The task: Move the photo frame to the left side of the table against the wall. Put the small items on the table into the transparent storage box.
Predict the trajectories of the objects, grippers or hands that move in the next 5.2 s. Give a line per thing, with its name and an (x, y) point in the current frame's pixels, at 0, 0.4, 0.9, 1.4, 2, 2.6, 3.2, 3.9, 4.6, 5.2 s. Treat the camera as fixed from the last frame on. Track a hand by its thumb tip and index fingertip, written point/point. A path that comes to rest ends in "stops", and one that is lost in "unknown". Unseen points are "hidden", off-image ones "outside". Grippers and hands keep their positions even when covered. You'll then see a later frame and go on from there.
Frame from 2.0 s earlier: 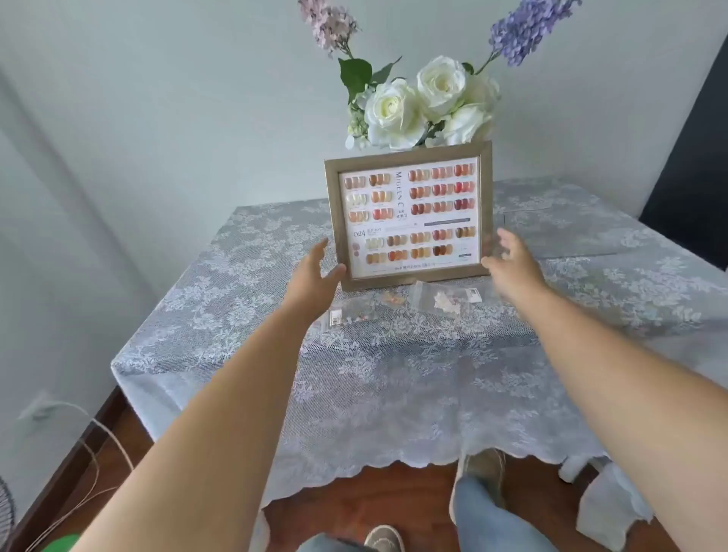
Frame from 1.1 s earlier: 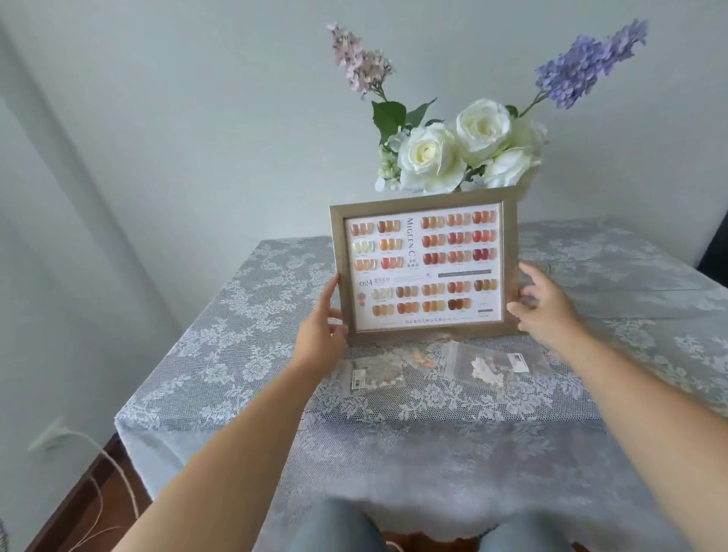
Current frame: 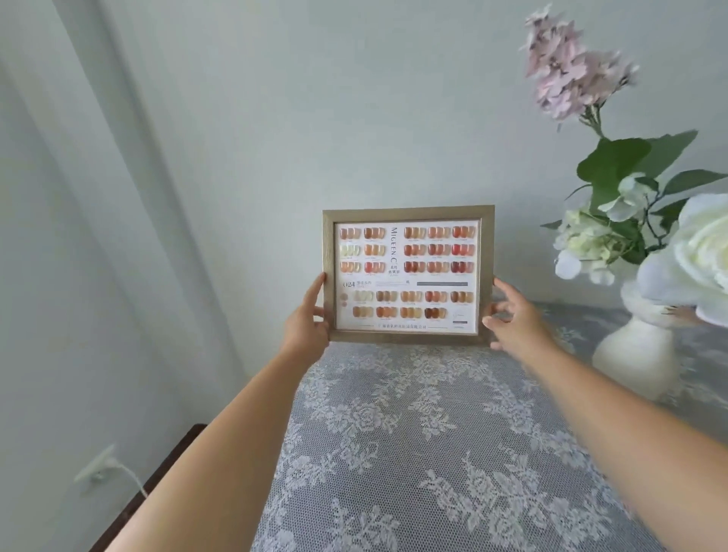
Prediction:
gold photo frame with nail color chart: (408, 275) (411, 263) (415, 261) (420, 264) (428, 272) (428, 271) (435, 278) stops
left hand: (319, 327)/(325, 274) (336, 306)/(340, 261) (343, 302)/(350, 259) (346, 304)/(351, 261) (350, 313)/(355, 269) (360, 307)/(343, 272) (453, 428)/(445, 384) outside outside outside
right hand: (483, 321)/(493, 275) (477, 302)/(486, 264) (479, 300)/(488, 263) (484, 306)/(495, 269) (496, 316)/(503, 281) (493, 324)/(510, 286) (540, 385)/(533, 354) outside outside outside

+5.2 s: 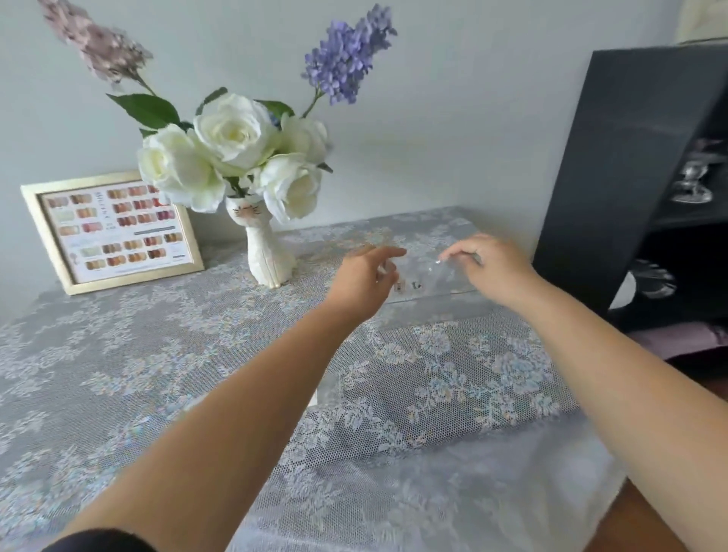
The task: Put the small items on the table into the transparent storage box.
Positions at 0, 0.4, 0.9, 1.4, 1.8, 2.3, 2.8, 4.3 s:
clear bag of small beads: (407, 280) (413, 289) (415, 306) stops
clear bag of white pieces: (453, 271) (450, 289) (456, 299) stops
small bag of orange pieces: hidden hidden hidden hidden (213, 403) (204, 407) (214, 401) (410, 307)
small labeled bag of pink charms: (323, 394) (323, 394) (323, 394) (323, 394) (314, 388) (316, 381) (341, 354) (455, 301)
left hand: (392, 271)/(401, 251) (404, 273)/(412, 263) (380, 295)/(387, 278) (259, 369)/(262, 343) (228, 412)/(226, 372) (211, 415)/(223, 392) (221, 409)/(213, 399) (412, 297)/(416, 299)
right hand: (460, 257)/(441, 260) (455, 272)/(434, 273) (451, 270)/(429, 268) (345, 335)/(329, 335) (299, 405)/(298, 365) (315, 394)/(300, 359) (345, 355)/(328, 333) (456, 279)/(445, 282)

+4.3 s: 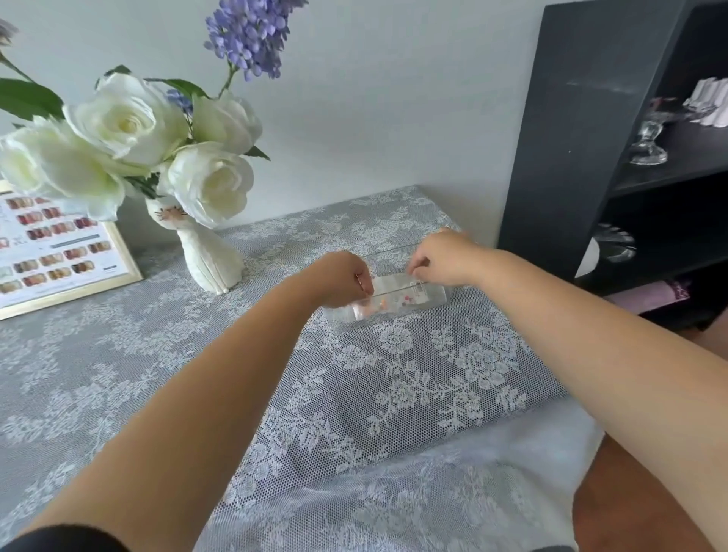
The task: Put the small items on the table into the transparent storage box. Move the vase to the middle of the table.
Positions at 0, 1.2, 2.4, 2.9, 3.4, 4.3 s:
small bag of orange pieces: (366, 303) (380, 310) stops
white cat-shaped vase: (201, 248) (201, 248) (201, 248) (201, 248) (201, 248) (196, 229)
open white rose with yellowish center: (57, 168) (57, 168) (57, 168) (57, 168) (57, 168) (104, 150)
round open white rose: (129, 120) (129, 120) (129, 120) (129, 120) (129, 120) (156, 106)
white rose with drooping petals: (209, 182) (209, 182) (209, 182) (209, 182) (209, 182) (188, 158)
small half-closed white rose: (227, 123) (227, 123) (227, 123) (227, 123) (227, 123) (201, 108)
left hand: (367, 293)/(371, 295) (320, 301)/(303, 279) (170, 346)/(180, 317) (174, 347)/(180, 320) (192, 271)/(173, 245) (202, 247)/(190, 224)
right hand: (413, 268)/(402, 272) (432, 252)/(432, 230) (221, 323)/(219, 305) (220, 312)/(220, 293) (224, 264)/(237, 233) (223, 247)/(229, 222)

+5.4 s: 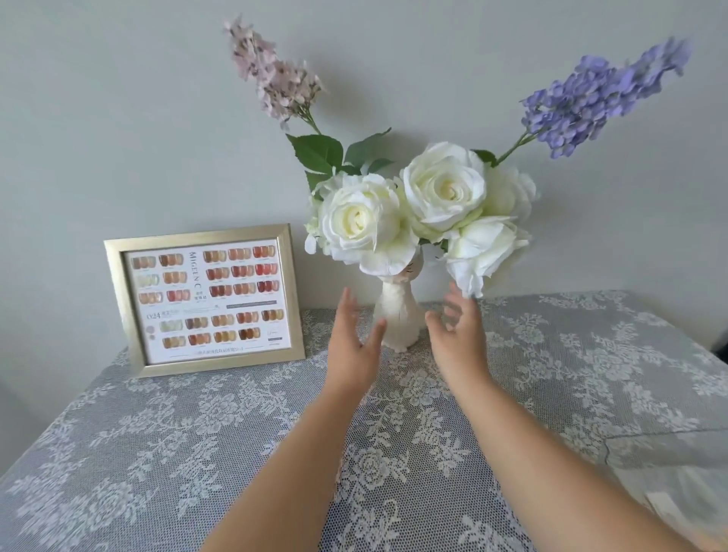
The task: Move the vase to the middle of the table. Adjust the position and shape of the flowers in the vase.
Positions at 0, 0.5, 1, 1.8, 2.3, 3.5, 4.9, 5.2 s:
open white rose with yellowish center: (364, 223) (364, 223) (372, 238) (388, 224) (405, 229) (383, 235) (364, 235) (369, 235)
round open white rose: (444, 187) (444, 187) (427, 170) (377, 156) (376, 181) (393, 164) stops
white rose with drooping petals: (485, 252) (485, 252) (485, 252) (485, 252) (485, 252) (455, 191) (594, 8) (566, 52)
left hand: (385, 318)/(348, 287) (411, 263)/(351, 183) (372, 260)/(365, 229) (394, 246)/(392, 211) (402, 246)/(412, 209) (383, 235)/(376, 203) (358, 224)/(356, 196) (365, 223)/(362, 195)
right hand: (429, 311)/(449, 287) (426, 232)/(443, 149) (428, 194)/(421, 146) (378, 173)/(376, 149) (384, 194)/(383, 185) (445, 214)/(443, 172) (516, 85)/(531, 45) (484, 125)/(504, 89)

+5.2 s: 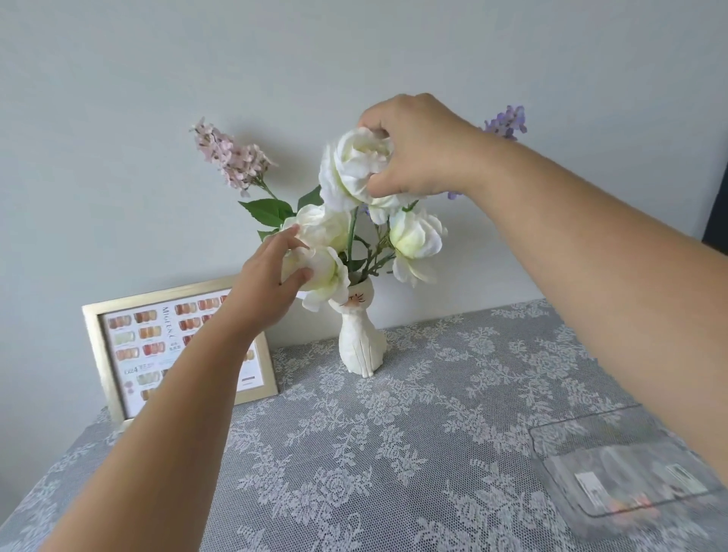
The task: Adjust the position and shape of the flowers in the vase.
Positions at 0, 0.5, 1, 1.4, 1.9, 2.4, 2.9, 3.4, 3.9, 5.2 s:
open white rose with yellowish center: (317, 277) (320, 281) (326, 277) (330, 280) (332, 278) (334, 276) (323, 272) (325, 276) (323, 271) (336, 289)
white rose with drooping petals: (356, 168) (345, 249) (361, 262) stops
small half-closed white rose: (416, 236) (416, 234) (416, 232) (415, 230) (368, 189) (339, 202) (343, 219) (339, 229) (346, 221) (346, 221)
purple lilac sprig: (504, 125) (504, 125) (504, 125) (504, 125) (504, 125) (504, 125) (504, 125) (504, 125) (504, 125) (308, 71)
left hand: (308, 267)/(303, 245) (311, 270)/(302, 232) (338, 290)/(329, 238) (358, 290)/(361, 247) (364, 295)/(360, 276) (343, 285)/(340, 254) (336, 274)/(317, 246) (332, 291)/(322, 249) (335, 257)/(323, 227) (367, 240)/(354, 220)
right hand: (374, 188)/(384, 162) (361, 263)/(358, 246) (356, 262)/(348, 223) (403, 234)/(420, 208) (352, 193)/(361, 161) (329, 215)/(338, 191) (339, 232)/(336, 202) (350, 237)/(339, 217) (406, 219)/(409, 228) (331, 142)/(338, 142)

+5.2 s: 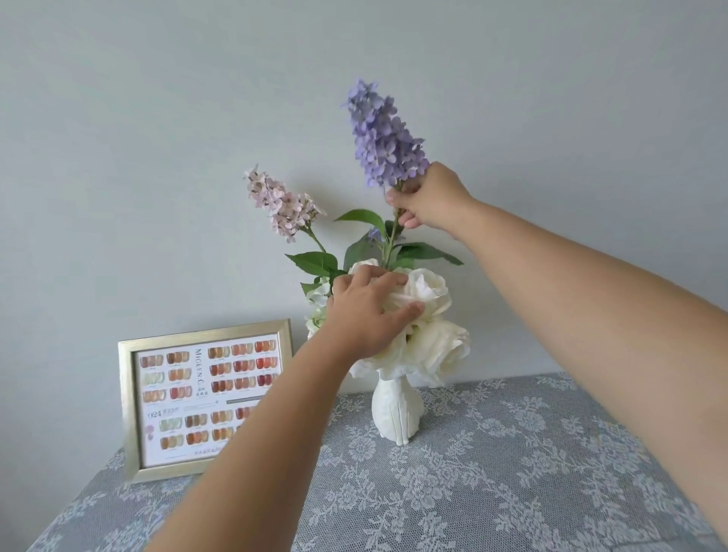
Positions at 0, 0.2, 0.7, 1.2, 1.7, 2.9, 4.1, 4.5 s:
purple lilac sprig: (384, 137) (364, 164) (373, 214) (385, 232) (408, 225) (426, 204) (450, 202) (448, 206)
pink lilac sprig: (283, 205) (283, 205) (283, 205) (283, 205) (283, 205) (370, 207) (376, 226) (374, 223)
left hand: (421, 301)/(405, 277) (417, 300)/(403, 274) (413, 295)/(398, 272) (410, 295)/(400, 278) (336, 234)/(339, 245) (363, 260)/(355, 262) (373, 238)/(381, 211) (387, 236)/(382, 194)
right hand: (387, 198)/(394, 198) (377, 219)/(384, 225) (388, 264)/(404, 260) (412, 271)/(409, 277) (404, 266)/(407, 269) (395, 262)/(409, 263) (416, 232)/(420, 225) (412, 235)/(416, 228)

